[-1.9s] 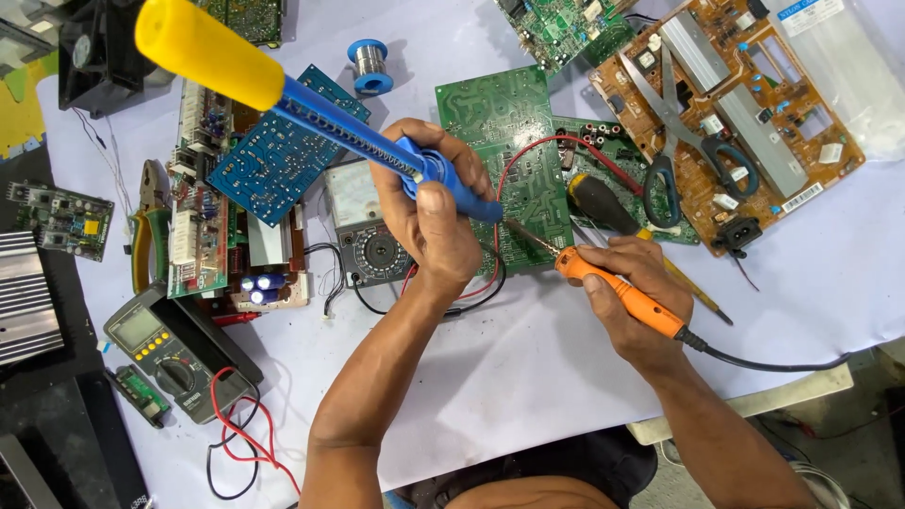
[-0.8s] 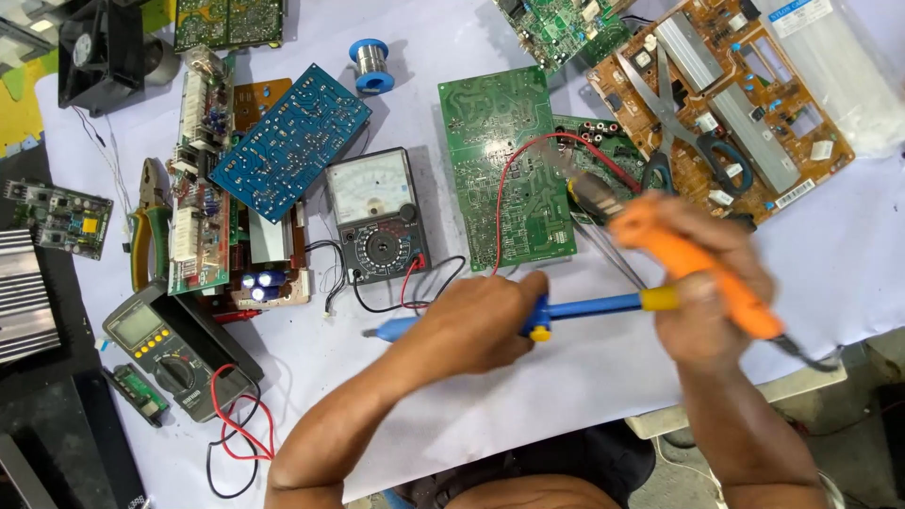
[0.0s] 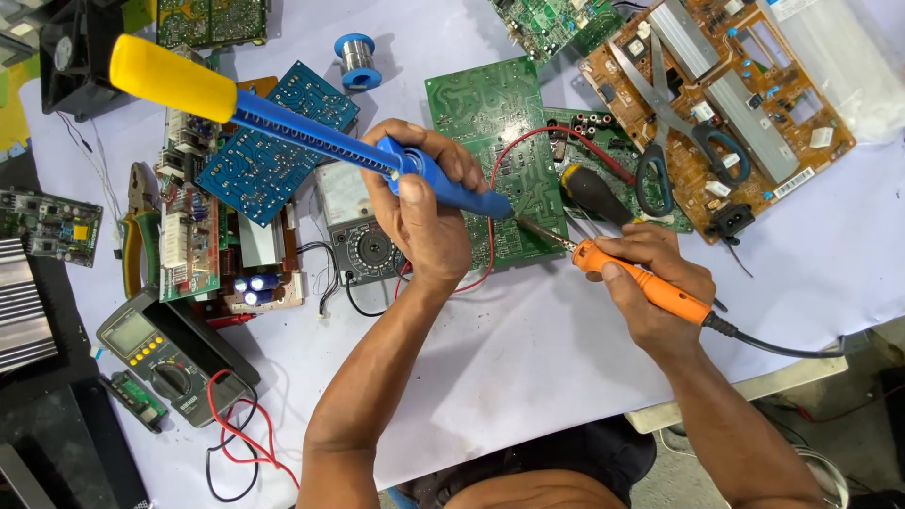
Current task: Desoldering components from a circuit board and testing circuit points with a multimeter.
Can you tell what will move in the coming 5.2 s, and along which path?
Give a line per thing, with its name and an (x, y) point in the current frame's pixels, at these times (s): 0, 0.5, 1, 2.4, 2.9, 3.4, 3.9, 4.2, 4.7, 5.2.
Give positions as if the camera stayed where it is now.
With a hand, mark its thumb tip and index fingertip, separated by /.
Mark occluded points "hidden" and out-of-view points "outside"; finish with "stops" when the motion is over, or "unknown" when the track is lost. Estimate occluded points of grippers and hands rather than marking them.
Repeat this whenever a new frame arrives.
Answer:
blue desoldering pump with yellow cap: (389, 161) (472, 217) (538, 333) (454, 228) (540, 347) (378, 182) (412, 160) (441, 156) (539, 266) (544, 342)
orange soldering iron: (629, 279) (879, 222) (609, 278) (866, 238) (600, 299) (635, 296) (630, 293) (628, 295) (901, 209) (602, 300)
left hand: (410, 179)/(419, 143) (526, 237)/(491, 210) (548, 351)/(550, 320) (509, 249)/(474, 217) (549, 364)/(550, 335) (403, 204)/(419, 168) (434, 185)/(450, 144) (471, 180)/(475, 141) (552, 300)/(535, 263) (553, 359)/(555, 330)
right hand: (608, 265)/(608, 243) outside/(876, 201) (621, 320)/(599, 232) (894, 294)/(867, 211) (597, 326)/(582, 258) (614, 284)/(613, 260) (609, 283)/(611, 259) (606, 285)/(611, 262) outside/(860, 218) (606, 336)/(585, 259)

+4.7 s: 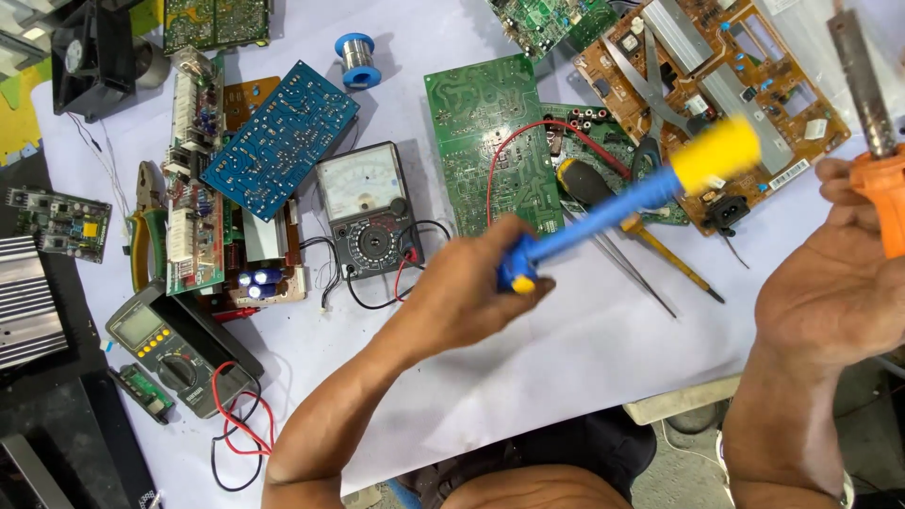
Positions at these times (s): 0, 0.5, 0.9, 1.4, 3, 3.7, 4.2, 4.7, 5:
blue desoldering pump with yellow cap: (534, 254) (537, 333) (347, 192) (375, 181) (358, 184) (382, 198) (172, 271) (239, 316) (245, 328)
orange soldering iron: (888, 191) (569, 293) (607, 286) (593, 284) (594, 289) (637, 276) (676, 184) (723, 71) outside
left hand: (547, 288)/(530, 252) (550, 347)/(551, 319) (406, 208)/(396, 180) (393, 212)/(408, 162) (432, 203)/(418, 162) (405, 213)/(409, 165) (230, 254)/(187, 213) (294, 319)/(232, 288) (293, 318)/(257, 292)
right hand: outside/(850, 202) (597, 319)/(577, 246) (594, 279)/(595, 259) (584, 282)/(586, 260) (600, 276)/(595, 255) (623, 256)/(618, 233) unknown

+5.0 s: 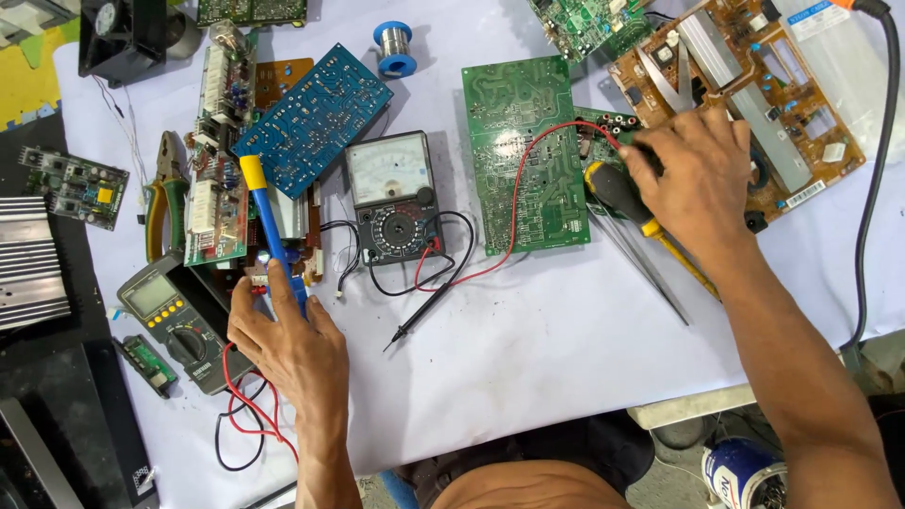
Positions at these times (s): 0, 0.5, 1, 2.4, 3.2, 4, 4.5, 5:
blue desoldering pump with yellow cap: (290, 290) (305, 252) stops
red multimeter probe: (625, 150) (681, 121) (562, 190) (550, 202) (553, 200) (549, 192) (544, 197) (548, 189)
black multimeter probe: (414, 318) (433, 318) (318, 282) (456, 222) (454, 221) (458, 215) (449, 214) (446, 214)
left hand: (309, 297)/(278, 267) (425, 338)/(410, 336) (326, 254)/(321, 250) (482, 216)/(487, 198) (480, 218)/(487, 203) (480, 210)/(489, 193) stops
right hand: (625, 143)/(642, 134) (683, 107)/(684, 100) (546, 192)/(535, 178) (522, 208)/(523, 200) stops

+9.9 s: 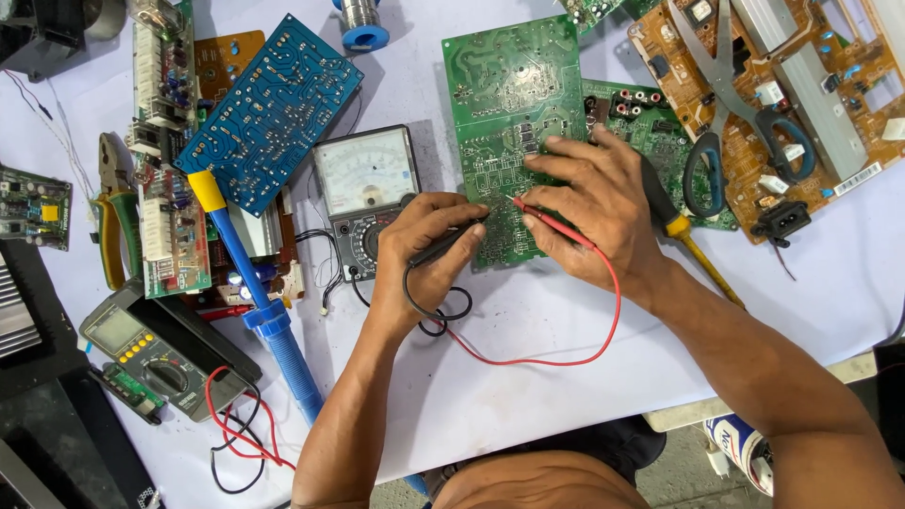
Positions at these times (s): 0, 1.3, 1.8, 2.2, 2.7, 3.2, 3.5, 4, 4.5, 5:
red multimeter probe: (554, 223) (571, 215) (572, 218) (575, 220) (572, 222) (575, 227) stops
black multimeter probe: (444, 242) (456, 237) (475, 244) (472, 243) (465, 243) stops
left hand: (479, 225)/(482, 206) (490, 223)/(489, 199) (506, 228)/(504, 202) (506, 229)/(506, 203) (497, 229)/(500, 206) (497, 231)/(500, 210) (499, 235)/(502, 216) stops
right hand: (522, 212)/(525, 203) (534, 205)/(537, 197) (536, 206)/(541, 198) (538, 207)/(541, 199) (535, 212)/(536, 205) (535, 219)/(537, 214) (536, 222)/(538, 217) stops

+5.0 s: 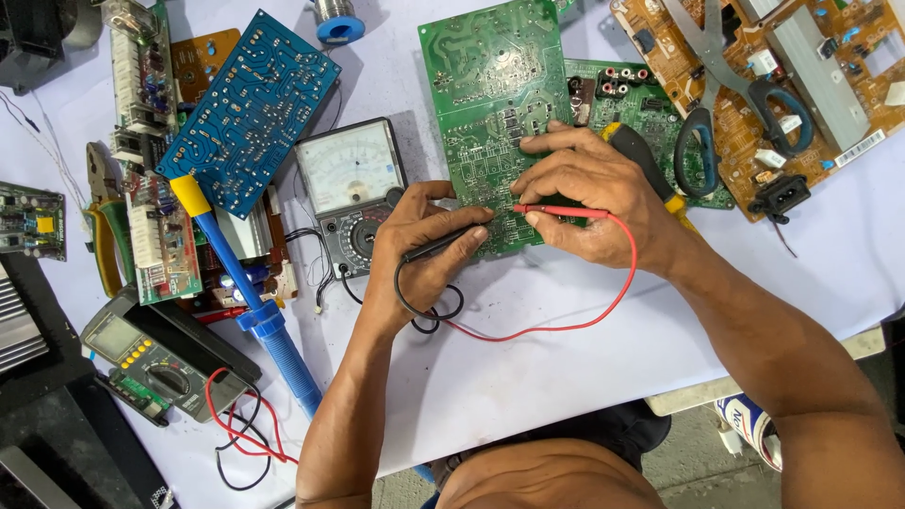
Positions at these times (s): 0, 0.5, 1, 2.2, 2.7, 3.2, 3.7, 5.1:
red multimeter probe: (561, 211) (558, 215) (561, 227) (557, 271) (560, 267) (556, 266) (555, 261) (562, 271)
black multimeter probe: (444, 240) (442, 243) (440, 254) (459, 285) (452, 291) (450, 289) (454, 288) (446, 293)
left hand: (480, 231)/(485, 210) (481, 231)/(486, 210) (483, 249)/(485, 231) (486, 271)/(483, 246) (481, 274)/(481, 255) (481, 271)/(479, 252) (484, 266)/(481, 249) (484, 274)/(486, 263)
right hand: (522, 212)/(524, 206) (521, 219)/(525, 211) (526, 237)/(529, 229) (521, 263)/(522, 251) (524, 262)/(524, 247) (520, 255)/(520, 243) (520, 252)/(519, 239) (525, 264)/(524, 254)

